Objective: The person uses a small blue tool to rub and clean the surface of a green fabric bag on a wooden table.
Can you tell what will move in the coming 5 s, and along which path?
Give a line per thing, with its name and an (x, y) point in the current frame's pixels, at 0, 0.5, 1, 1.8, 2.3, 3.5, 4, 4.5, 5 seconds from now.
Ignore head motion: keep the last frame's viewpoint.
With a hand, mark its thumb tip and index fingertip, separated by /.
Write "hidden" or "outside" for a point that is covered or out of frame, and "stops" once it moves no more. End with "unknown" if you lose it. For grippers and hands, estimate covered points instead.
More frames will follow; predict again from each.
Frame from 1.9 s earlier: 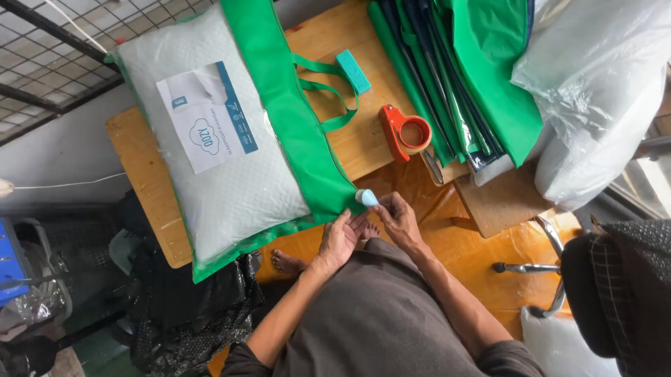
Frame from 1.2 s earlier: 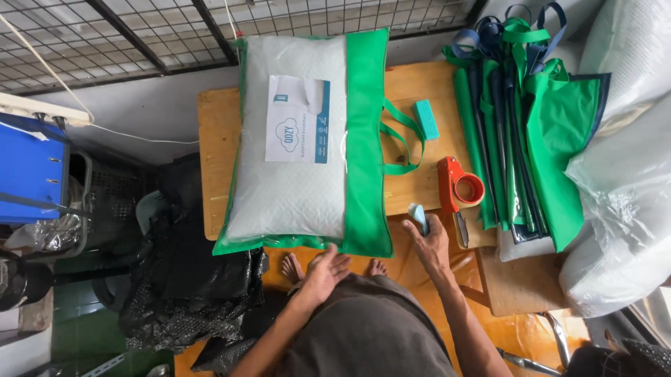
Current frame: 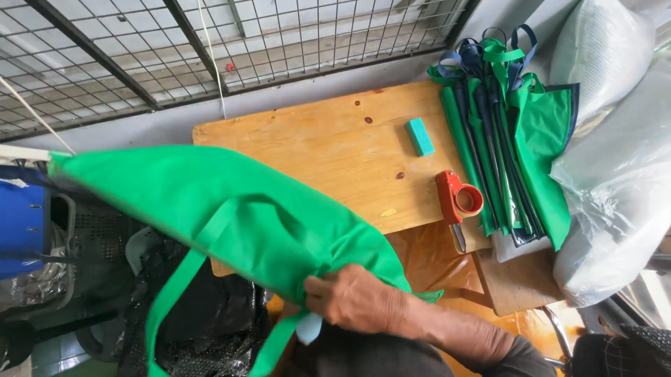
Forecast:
green fabric bag with pillow inside: (246, 220) (258, 204) (275, 203) (290, 183) (294, 187) (299, 184) (299, 184) (288, 188) (294, 189)
light blue plastic spoon: (309, 327) (309, 323) (331, 282) (354, 240) (376, 189) (444, 137) stops
small teal brush: (420, 136) (420, 136) (420, 136) (420, 136) (420, 136) (420, 136) (418, 132) (273, 120) (403, 83)
left hand: (422, 199)/(408, 217) outside unknown
right hand: (316, 298)/(325, 304) (311, 296)/(326, 307) (341, 250)/(331, 243) (353, 249)/(357, 233) (382, 193)/(385, 165) (345, 140)/(356, 116) (408, 145)/(423, 135) (275, 128)/(280, 126) (392, 102)/(396, 96)

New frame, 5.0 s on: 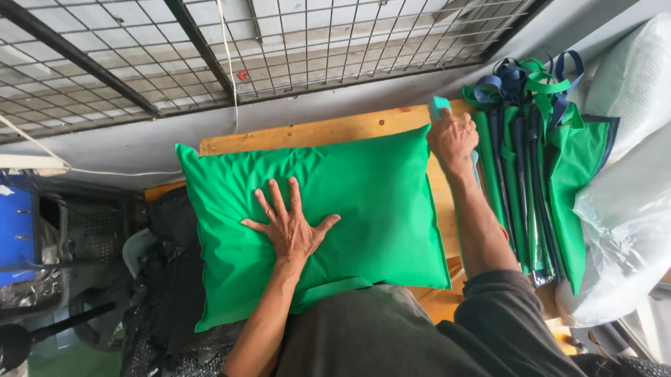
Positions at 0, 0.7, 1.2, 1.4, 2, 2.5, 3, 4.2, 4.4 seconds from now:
green fabric bag with pillow inside: (318, 225) (319, 220) (321, 216) (317, 215) (320, 218) (319, 216) (322, 220) (323, 210) (320, 209)
small teal brush: (441, 110) (425, 139) (314, 180) (392, 149) (380, 151) (420, 163) (406, 159) (306, 221) (398, 195)
left hand: (337, 216)/(292, 180) (337, 212)/(294, 177) (306, 197)/(285, 168) (307, 195)/(283, 166) (301, 190)/(282, 165) (295, 188)/(283, 163) (292, 188)/(284, 164) (294, 198)/(282, 171) (295, 196)/(281, 171)
right hand: (427, 130)/(430, 122) (418, 151)/(429, 138) (329, 201)/(315, 178) (389, 176)/(387, 154) (376, 173)/(385, 145) (413, 180)/(420, 161) (398, 177)/(414, 152) (311, 246)/(302, 223) (392, 220)/(397, 196)

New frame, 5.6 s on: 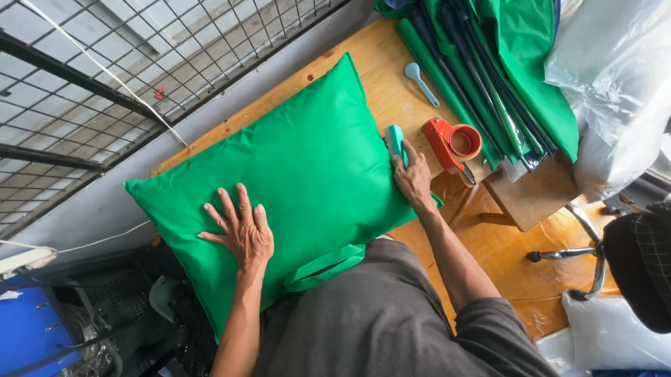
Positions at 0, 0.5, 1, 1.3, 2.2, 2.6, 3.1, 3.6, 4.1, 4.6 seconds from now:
green fabric bag with pillow inside: (281, 188) (271, 181) (282, 171) (280, 170) (286, 175) (280, 177) (284, 175) (282, 176) (282, 176) (278, 186)
small teal brush: (396, 145) (370, 106) (258, 181) (327, 138) (271, 218) (383, 136) (288, 219) (364, 167) (386, 170) (381, 138)
left hand: (259, 209)/(241, 188) (248, 179)/(227, 161) (242, 182)/(221, 163) (247, 185)/(224, 166) (303, 232)/(263, 204) (306, 230)/(262, 200) (309, 238)/(260, 201) (314, 244)/(261, 202) (317, 246)/(263, 205) (318, 250)/(268, 208)
right hand: (394, 159)/(400, 142) (376, 119)/(377, 105) (283, 197)/(267, 176) (335, 163)/(329, 145) (295, 233)/(270, 219) (382, 154)/(383, 135) (309, 231)/(290, 213) (360, 192)/(369, 166) (384, 189)/(388, 164) (384, 154)/(385, 134)

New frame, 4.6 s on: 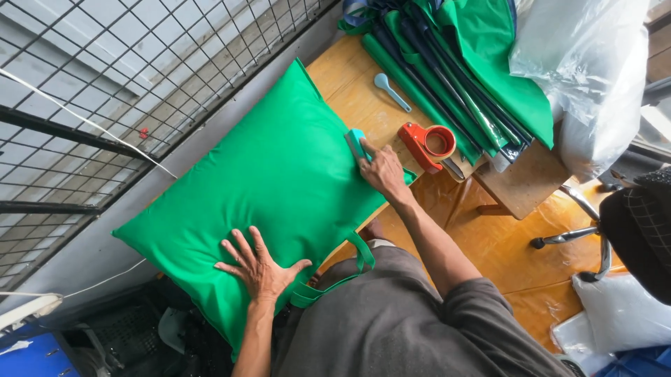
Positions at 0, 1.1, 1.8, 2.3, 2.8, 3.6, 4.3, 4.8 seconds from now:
green fabric bag with pillow inside: (262, 204) (268, 191) (265, 190) (265, 189) (265, 189) (262, 183) (266, 188) (260, 200)
small teal brush: (360, 147) (326, 203) (313, 233) (316, 224) (358, 176) (400, 179) (424, 168) (257, 212)
left hand: (308, 261)/(253, 226) (305, 267)/(249, 226) (302, 264)/(246, 227) (300, 266)/(247, 228) (304, 265)/(248, 229) (305, 264)/(249, 228) (302, 267)/(249, 230) (268, 208)/(248, 204)
right hand: (364, 161)/(362, 142) (332, 220)/(341, 189) (327, 241)/(327, 228) (329, 235)/(332, 220) (360, 195)/(373, 169) (387, 202)/(406, 176) (407, 183)/(428, 169) (283, 241)/(271, 210)

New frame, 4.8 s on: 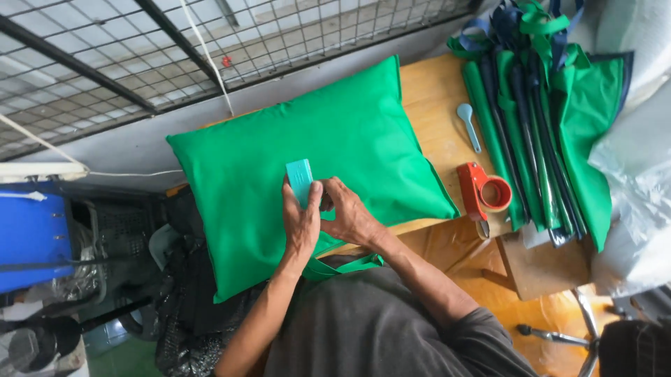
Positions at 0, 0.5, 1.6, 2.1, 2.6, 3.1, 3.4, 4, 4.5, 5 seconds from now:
green fabric bag with pillow inside: (309, 173) (304, 174) (300, 181) (299, 176) (296, 175) (292, 174) stops
small teal brush: (301, 182) (313, 155) (294, 174) (182, 239) (225, 230) (307, 195) (242, 240) (307, 297) (267, 229) (318, 219)
left hand: (314, 184)/(295, 172) (324, 166)/(301, 142) (299, 190)/(272, 167) (199, 237)/(165, 237) (242, 235)/(209, 224) (318, 208)/(298, 186) (260, 242)/(228, 233) (315, 299)/(293, 282) (279, 235)/(253, 226) (324, 230)/(301, 213)
right hand: (312, 220)/(315, 187) (338, 130)/(335, 112) stops

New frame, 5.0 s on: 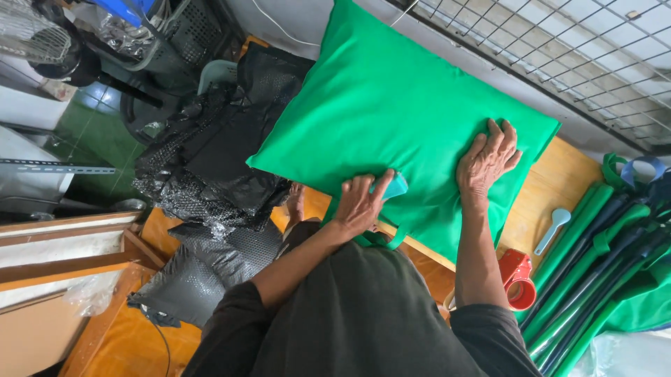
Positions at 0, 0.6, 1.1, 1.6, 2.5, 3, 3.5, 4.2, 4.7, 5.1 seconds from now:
green fabric bag with pillow inside: (404, 128) (405, 134) (402, 136) (407, 137) (409, 139) (411, 141) stops
small teal brush: (391, 186) (329, 210) (357, 195) (237, 153) (362, 97) (313, 71) (472, 96) (366, 22) (375, 30) (436, 16)
left hand: (383, 199)/(386, 171) (338, 219)/(318, 200) (362, 202)/(348, 178) (256, 155)/(223, 151) (359, 119)/(349, 80) (322, 81)/(308, 57) (453, 117)/(472, 77) (366, 41)/(356, 15) (379, 49)/(374, 19) (430, 35)/(428, 1)
right hand: (481, 137)/(489, 124) (471, 139)/(490, 124) (394, 179)/(419, 142) (395, 178)/(419, 143) (421, 163)/(428, 138) (471, 132)/(491, 116) (479, 137)/(492, 117) stops

